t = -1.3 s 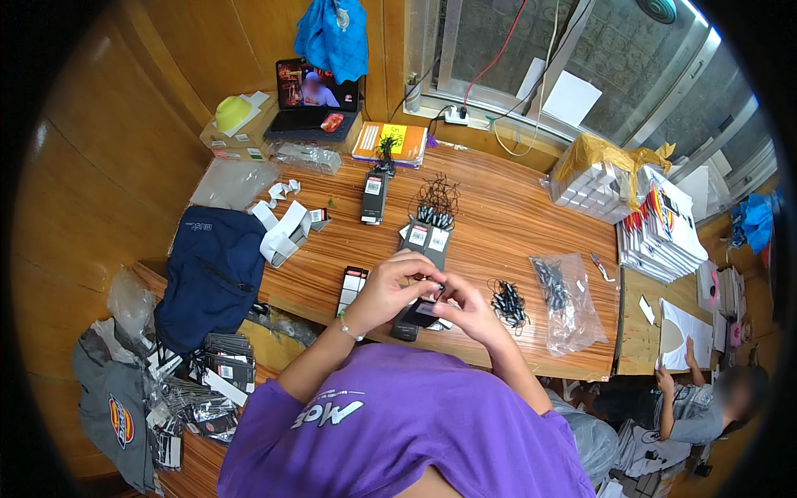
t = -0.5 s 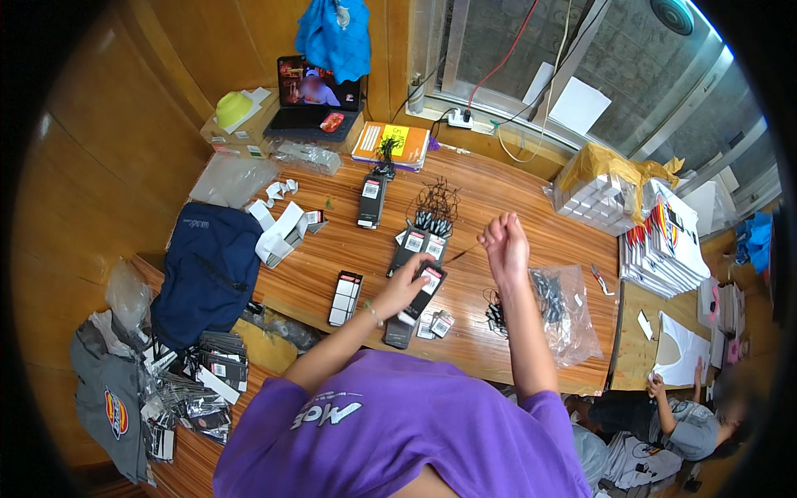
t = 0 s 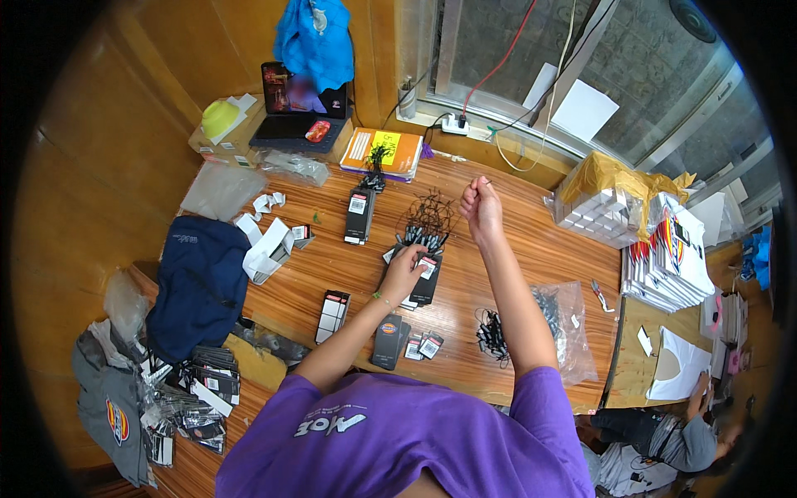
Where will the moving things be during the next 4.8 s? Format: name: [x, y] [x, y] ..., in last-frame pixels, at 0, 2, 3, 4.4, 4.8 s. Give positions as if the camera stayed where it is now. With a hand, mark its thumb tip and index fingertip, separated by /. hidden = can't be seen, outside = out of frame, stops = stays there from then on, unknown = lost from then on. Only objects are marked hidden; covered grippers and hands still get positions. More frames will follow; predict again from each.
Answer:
dark gray logo hang tag: [387, 341] [387, 341] [389, 340] [404, 353] [406, 352]
left hand: [425, 268]/[426, 251] outside [387, 336]/[385, 313] [405, 340]/[408, 332] [402, 337]/[407, 332]
right hand: [483, 176]/[475, 186] [488, 309]/[486, 304] [441, 340]/[446, 333] [430, 344]/[436, 333] [482, 341]/[487, 341]

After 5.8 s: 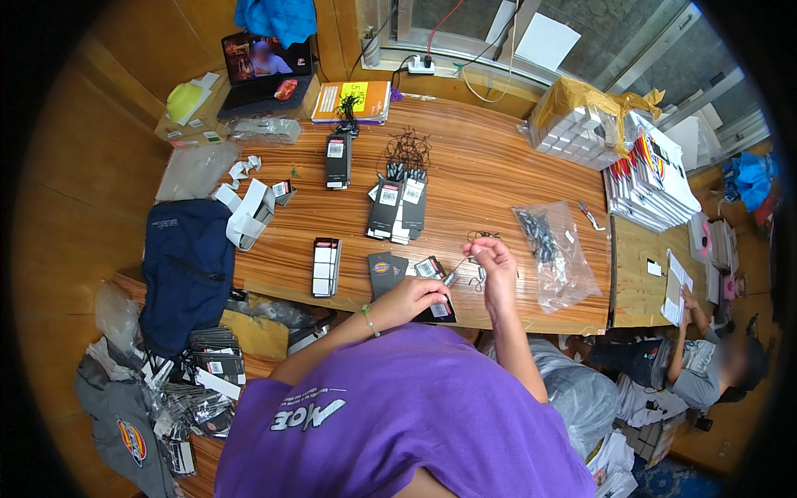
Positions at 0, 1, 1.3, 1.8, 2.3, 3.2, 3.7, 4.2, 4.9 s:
dark gray logo hang tag: [437, 309] [414, 268] [414, 270] [415, 272] [413, 265] [417, 264] [413, 268] [411, 284] [427, 271]
black cord with plastic fastener: [457, 269] [442, 262] [441, 262] [441, 264] [433, 252] [436, 254] [425, 257] [449, 253] [438, 277]
left hand: [444, 298]/[445, 297] [413, 252]/[411, 244] [415, 253]/[415, 247] [417, 256]/[417, 250] [421, 258]/[421, 250] [417, 253]/[418, 244] [415, 259]/[417, 252] [417, 285]/[418, 280] [326, 263]/[317, 235]
right hand: [476, 247]/[475, 241] [432, 264]/[436, 250] [429, 260]/[435, 248] [430, 260]/[435, 251] [430, 253]/[438, 247] [426, 255]/[426, 251] [429, 254]/[423, 257] [467, 232]/[461, 236] [444, 261]/[437, 259]

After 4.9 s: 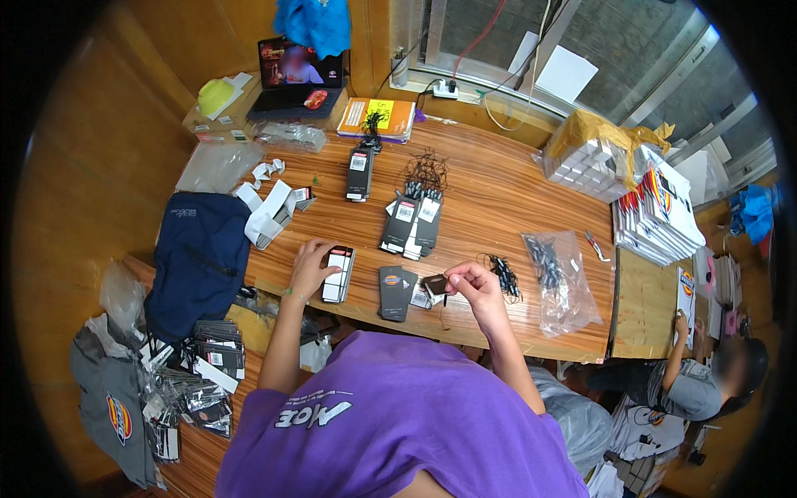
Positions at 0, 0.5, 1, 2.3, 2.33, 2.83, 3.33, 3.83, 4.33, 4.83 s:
dark gray logo hang tag: [436, 285] [427, 298] [419, 263] [418, 282] [417, 282] [418, 288] [419, 294] [420, 299] [409, 297] [415, 286]
black cord with plastic fastener: [446, 291] [437, 281] [437, 270] hidden hidden hidden hidden [442, 272] [446, 265] [462, 256]
black tag with white panels and red stripe: [336, 274] [335, 275] [401, 284] hidden hidden hidden hidden hidden hidden hidden
left hand: [337, 271]/[331, 243] [338, 261]/[335, 245] [410, 265]/[409, 256] [415, 280]/[427, 275] [415, 281]/[427, 276] [413, 280]/[423, 275] [413, 280]/[421, 277] [420, 292]/[428, 291] [405, 269]/[404, 271] [414, 267]/[412, 266]
right hand: [452, 276]/[446, 275] [442, 280]/[437, 272] [428, 267]/[431, 256] [435, 267]/[432, 269] [434, 267]/[432, 271] [429, 268]/[429, 273] [430, 277]/[432, 279] [448, 257]/[445, 263] [491, 242]/[485, 245] [467, 253]/[467, 239]

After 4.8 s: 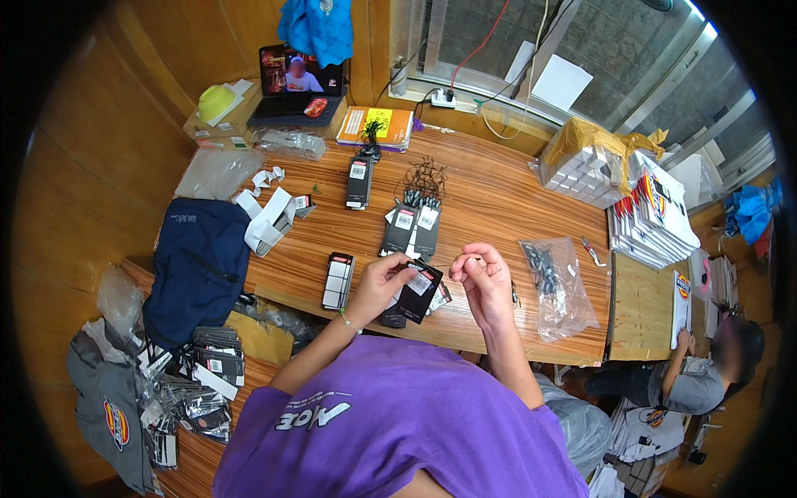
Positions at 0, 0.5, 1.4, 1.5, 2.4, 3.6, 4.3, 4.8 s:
dark gray logo hang tag: [417, 293] [412, 278] [417, 264] [417, 261] [421, 260] [401, 241] [402, 229] [402, 230]
black cord with plastic fastener: [463, 263] [429, 266] [429, 260] [429, 257] [433, 254] [427, 191] [427, 190] hidden
left hand: [416, 274]/[414, 272] [415, 271]/[414, 268] [422, 263]/[421, 258] [420, 259]/[421, 256] [427, 257]/[433, 266] [405, 223]/[406, 212] [390, 249]/[382, 230] [385, 291]/[380, 278]
right hand: [468, 259]/[468, 246] [434, 273]/[431, 266] [435, 261]/[433, 262] [435, 259]/[433, 260] [429, 265]/[434, 247] [447, 178]/[438, 172] [435, 167]/[432, 157] [436, 298]/[450, 286]

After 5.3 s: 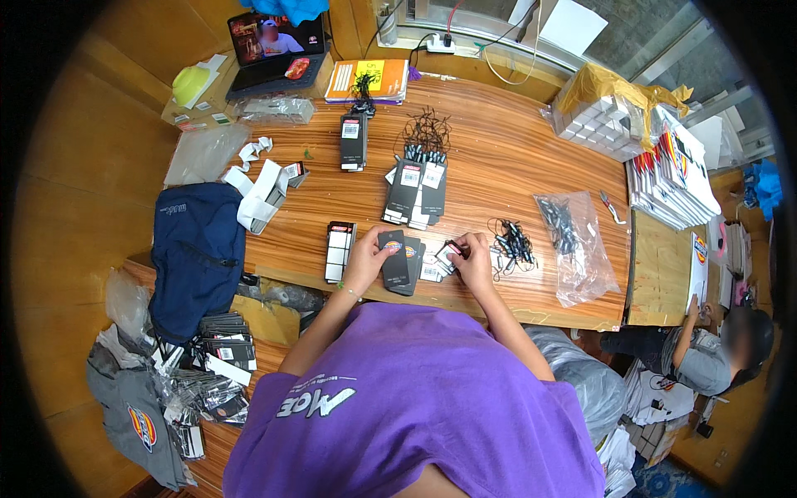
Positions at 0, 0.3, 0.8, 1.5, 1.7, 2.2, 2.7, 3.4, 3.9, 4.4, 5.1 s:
dark gray logo hang tag: [394, 258] [409, 260] [413, 269] [453, 278] [440, 272] [437, 277] [435, 281] [424, 247] [426, 247] [428, 253] [427, 242]
small barcode tag with red stripe: [448, 255] [430, 261] [416, 255] [455, 276] [443, 267] [443, 268] [441, 273] [427, 241] [428, 239] [432, 244] hidden
black cord with plastic fastener: hidden hidden [508, 255] [469, 263] [464, 265] [465, 256] [467, 257] [460, 250] [454, 249] [458, 243] [456, 237]
left hand: [391, 250]/[390, 233] [413, 257]/[413, 236] [414, 256]/[417, 242] [456, 272]/[460, 267] [444, 263]/[450, 258] [441, 263]/[448, 259] [442, 267]/[448, 263] [423, 237]/[423, 222] [424, 236]/[422, 221] [431, 240]/[430, 227] [438, 248]/[438, 235]
right hand: [452, 253]/[461, 244] [435, 259]/[441, 252] [503, 265]/[509, 265] [472, 269]/[467, 258] [473, 270]/[469, 265] [479, 254]/[479, 242] [483, 252]/[483, 238] [466, 242]/[464, 240] [448, 244]/[451, 246] [443, 236]/[450, 238] [448, 232]/[450, 236]

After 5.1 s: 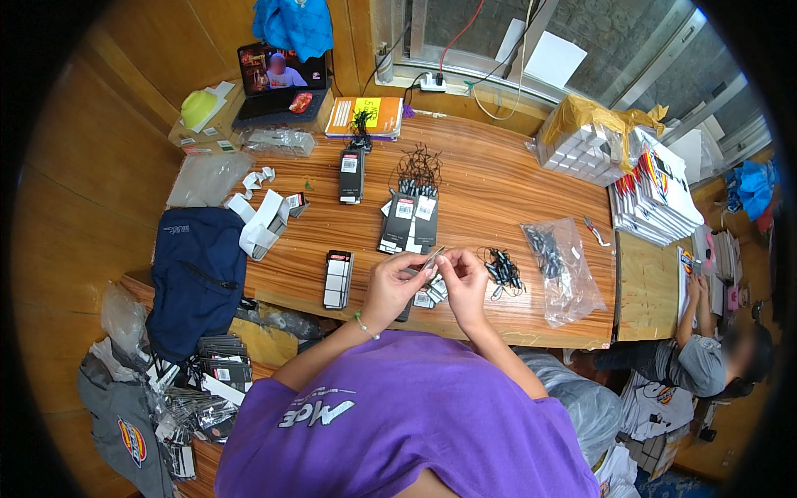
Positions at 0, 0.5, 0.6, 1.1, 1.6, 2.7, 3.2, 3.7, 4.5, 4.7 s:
dark gray logo hang tag: [421, 266] [429, 270] [429, 270] [436, 272] [426, 259] [425, 255] [432, 257] [433, 268] [423, 284] [427, 274]
small barcode tag with red stripe: hidden hidden hidden hidden [426, 258] [425, 255] [430, 261] [434, 267] [428, 279] [428, 271]
right hand: [440, 258]/[442, 262] [445, 258]/[448, 259] [448, 257]/[447, 259] [450, 262]/[449, 264] [439, 255]/[441, 258] [438, 252]/[440, 255] [444, 247]/[445, 251] [441, 258]/[455, 244] [430, 265]/[437, 261] [439, 258]/[436, 259]

